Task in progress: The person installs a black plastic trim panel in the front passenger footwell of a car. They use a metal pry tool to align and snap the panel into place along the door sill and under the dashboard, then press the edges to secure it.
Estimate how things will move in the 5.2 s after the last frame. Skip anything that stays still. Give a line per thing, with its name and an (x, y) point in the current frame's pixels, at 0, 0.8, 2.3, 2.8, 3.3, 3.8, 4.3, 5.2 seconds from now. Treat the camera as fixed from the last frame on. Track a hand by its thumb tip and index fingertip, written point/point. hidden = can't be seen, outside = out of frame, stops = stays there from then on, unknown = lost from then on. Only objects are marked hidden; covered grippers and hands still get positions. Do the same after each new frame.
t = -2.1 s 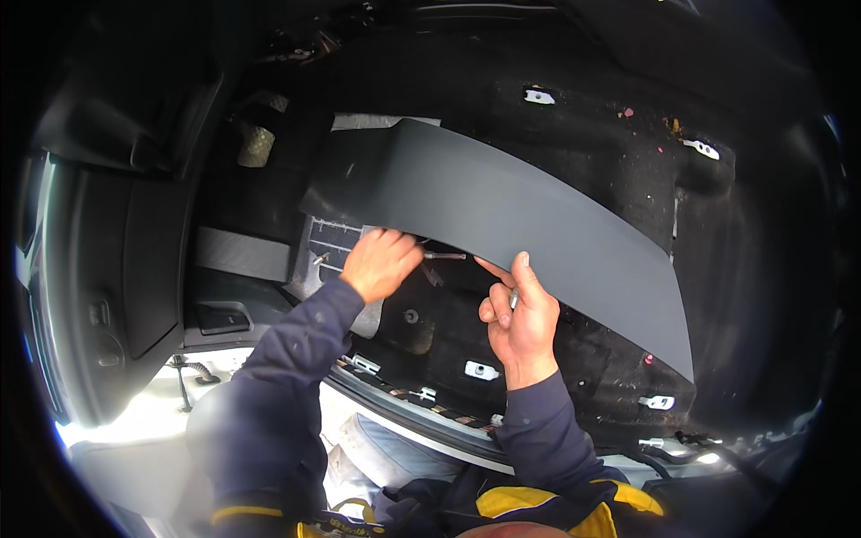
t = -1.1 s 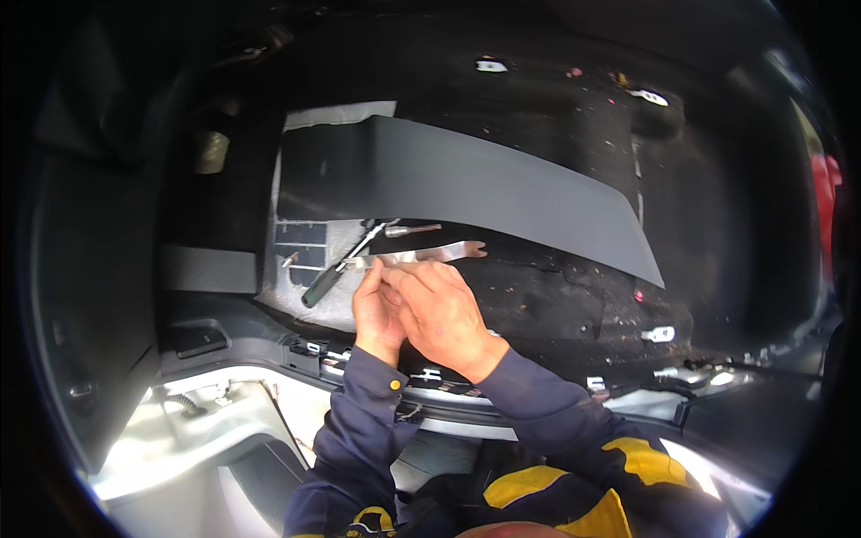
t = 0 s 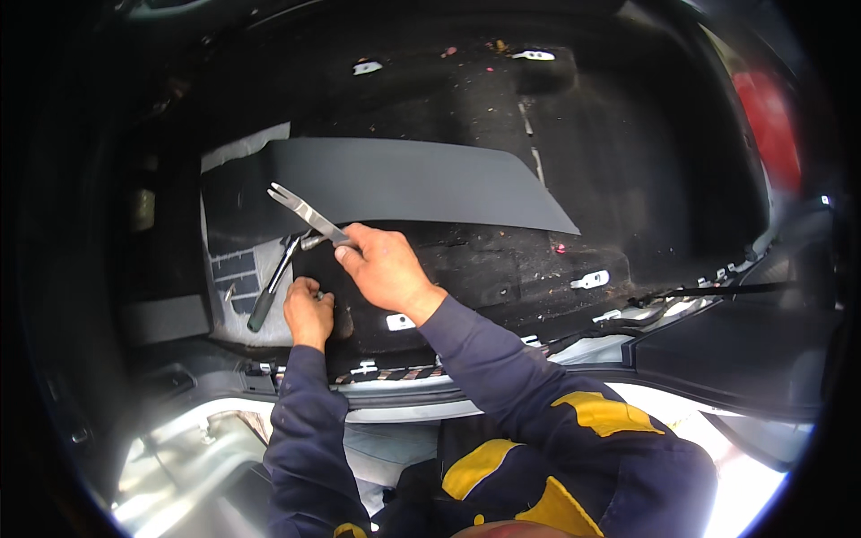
forked metal pry tool: (330, 230) (549, 51) (567, 59) (564, 62) (539, 57) (569, 60) (609, 113) (588, 75)
left hand: (326, 299)/(314, 291) (498, 368)/(507, 348) (473, 367)/(487, 346) stops
right hand: (340, 249)/(347, 243) (541, 35)/(534, 36) (566, 35)/(560, 52) (562, 36)/(555, 51) (548, 30)/(536, 40) (572, 35)/(562, 51) (604, 93)/(605, 96) (581, 82)/(585, 85)

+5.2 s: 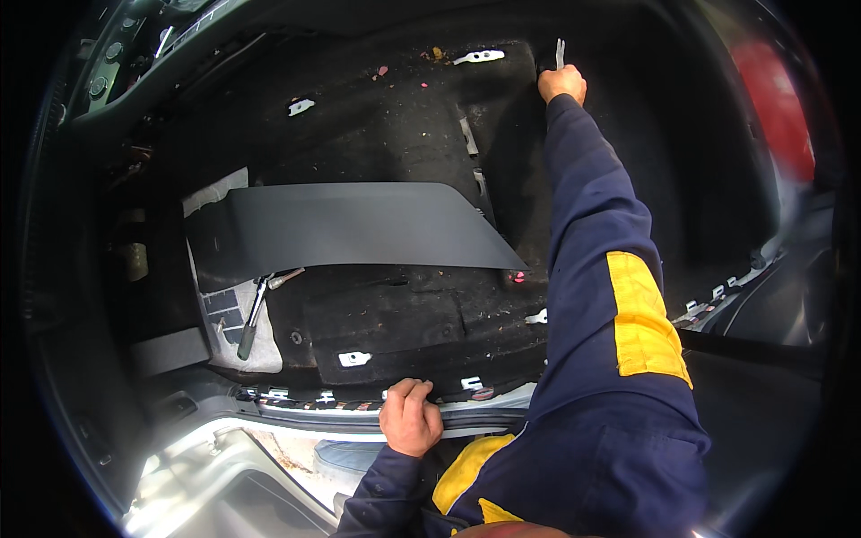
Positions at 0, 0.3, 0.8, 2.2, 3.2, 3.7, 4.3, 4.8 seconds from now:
forked metal pry tool: (560, 65) (559, 63) (525, 53) (489, 41) (295, 185) (264, 251) (243, 338) (247, 382)
left hand: (420, 401)/(427, 385) (423, 401)/(429, 384) (424, 400)/(429, 383) (425, 401)/(432, 384) (420, 401)/(426, 384) (417, 402)/(412, 376) (342, 396)/(326, 378) (316, 392)/(326, 385)
right hand: (551, 74)/(557, 76) (549, 73)/(555, 76) (534, 16)/(526, 24) (491, 11)/(494, 8) (281, 144)/(277, 135) (245, 219)/(238, 210) (214, 329)/(203, 322) (220, 381)/(211, 374)

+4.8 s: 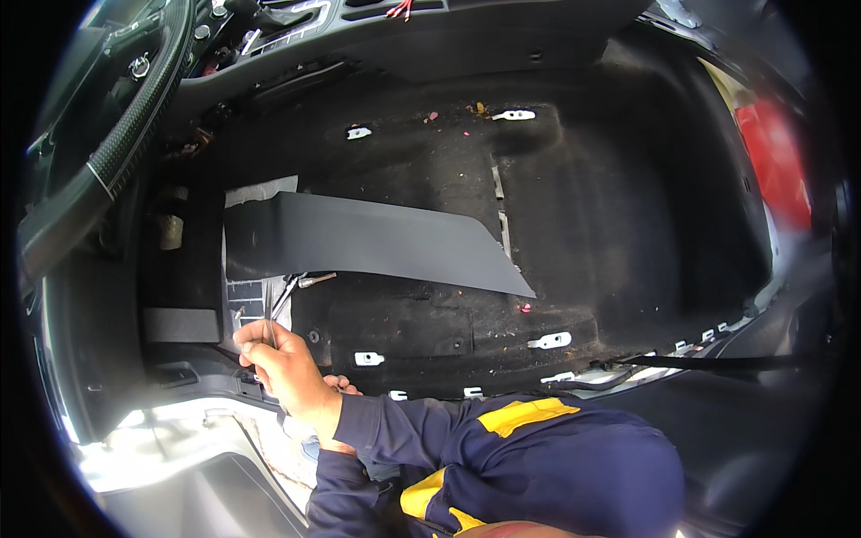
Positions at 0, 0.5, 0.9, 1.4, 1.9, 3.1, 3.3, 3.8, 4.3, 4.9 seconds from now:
dark grey plastic trim panel: (377, 241) (377, 241) (377, 241) (377, 241) (377, 241) (352, 215) (344, 194) (334, 175) (344, 169) (331, 159)
forked metal pry tool: (270, 352) (277, 327) (332, 315) (353, 313) (346, 325) (402, 278) (412, 273) (420, 268) stops
short silver socket bit: hidden hidden hidden hidden (308, 365) (320, 391) stops
small dark plastic cap: hidden (250, 332) (292, 320) (343, 304) (326, 319) hidden hidden hidden hidden hidden
left hand: (324, 387)/(334, 382) (319, 377)/(334, 368) (341, 377)/(341, 364) (319, 365)/(324, 356) (287, 350)/(299, 337) (308, 369)/(314, 364) stops
right hand: (245, 345)/(237, 338) (256, 331)/(248, 323) (303, 337)/(295, 317) (333, 313)/(327, 292) (323, 323)/(320, 314) (381, 253)/(388, 232) (395, 233)/(402, 218) (410, 222)/(406, 205) (429, 212)/(411, 198) (430, 213)/(410, 196)

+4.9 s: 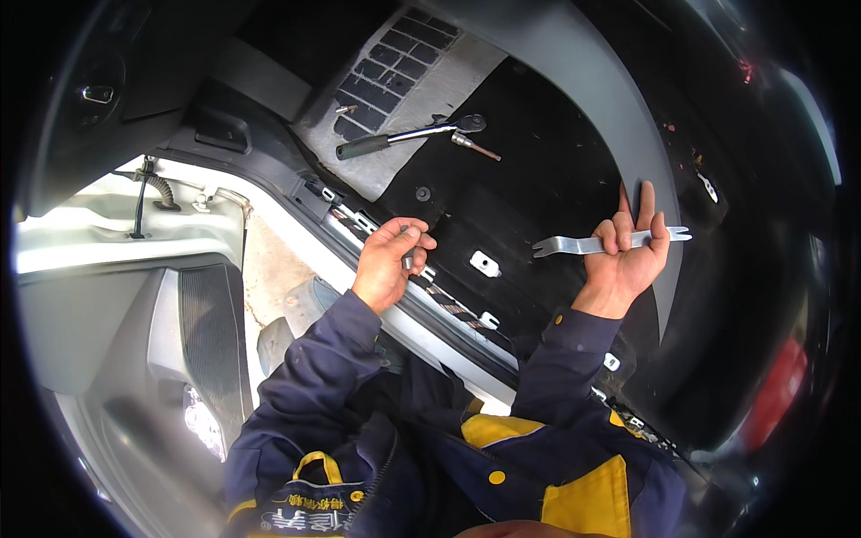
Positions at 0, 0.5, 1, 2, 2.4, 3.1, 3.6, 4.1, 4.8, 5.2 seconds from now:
dark grey plastic trim panel: (592, 74) (544, 115) (560, 104) (553, 138) stops
forked metal pry tool: (611, 242) (570, 233) (589, 229) (441, 233) (433, 235) (470, 222) (466, 226) (466, 228) (474, 223) (456, 213)
short silver socket bit: (408, 257) (406, 256) (407, 258) hidden hidden (441, 198) (436, 207) (438, 201) (448, 196) (423, 186)
small dark plastic cap: hidden hidden hidden hidden hidden (435, 184) (436, 195) (423, 199) hidden hidden
left hand: (414, 227)/(422, 226) (414, 235)/(422, 228) (413, 230)/(424, 228) (391, 88)/(380, 85) (389, 89)/(381, 88) (423, 159)/(430, 167) (417, 170)/(426, 178) (416, 174)/(419, 175) (412, 174)/(440, 186) (405, 163)/(425, 176)
right hand: (662, 216)/(647, 181) (594, 199)/(594, 182) (625, 202)/(623, 176) (419, 221)/(414, 204) (411, 220)/(408, 208) (440, 212)/(448, 198) (433, 213)/(442, 214) (451, 199)/(446, 206) (446, 202)/(450, 199) (441, 195)/(437, 195)

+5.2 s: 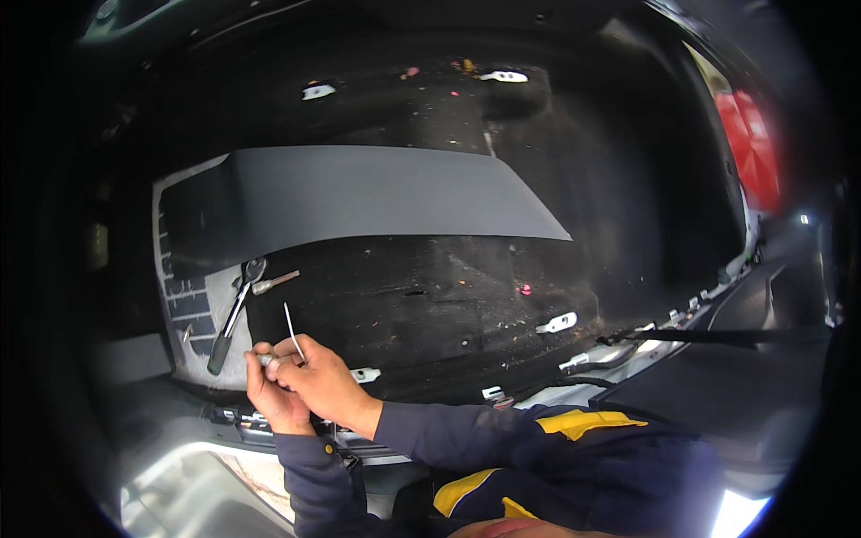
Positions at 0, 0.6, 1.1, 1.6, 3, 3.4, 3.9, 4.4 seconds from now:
forked metal pry tool: (303, 358) (290, 365) (291, 377) (296, 398) (290, 416) stops
short silver socket bit: (265, 359) (273, 356) (273, 360) (273, 364) (275, 388) stops
left hand: (242, 351)/(262, 346) (248, 351)/(269, 345) (238, 358)/(273, 346) (248, 357)/(271, 354) (288, 409)/(289, 399) stops
right hand: (275, 361)/(280, 357) (291, 359)/(276, 352) (288, 373)/(277, 360) (280, 365)/(286, 360) (280, 389)/(278, 386) stops

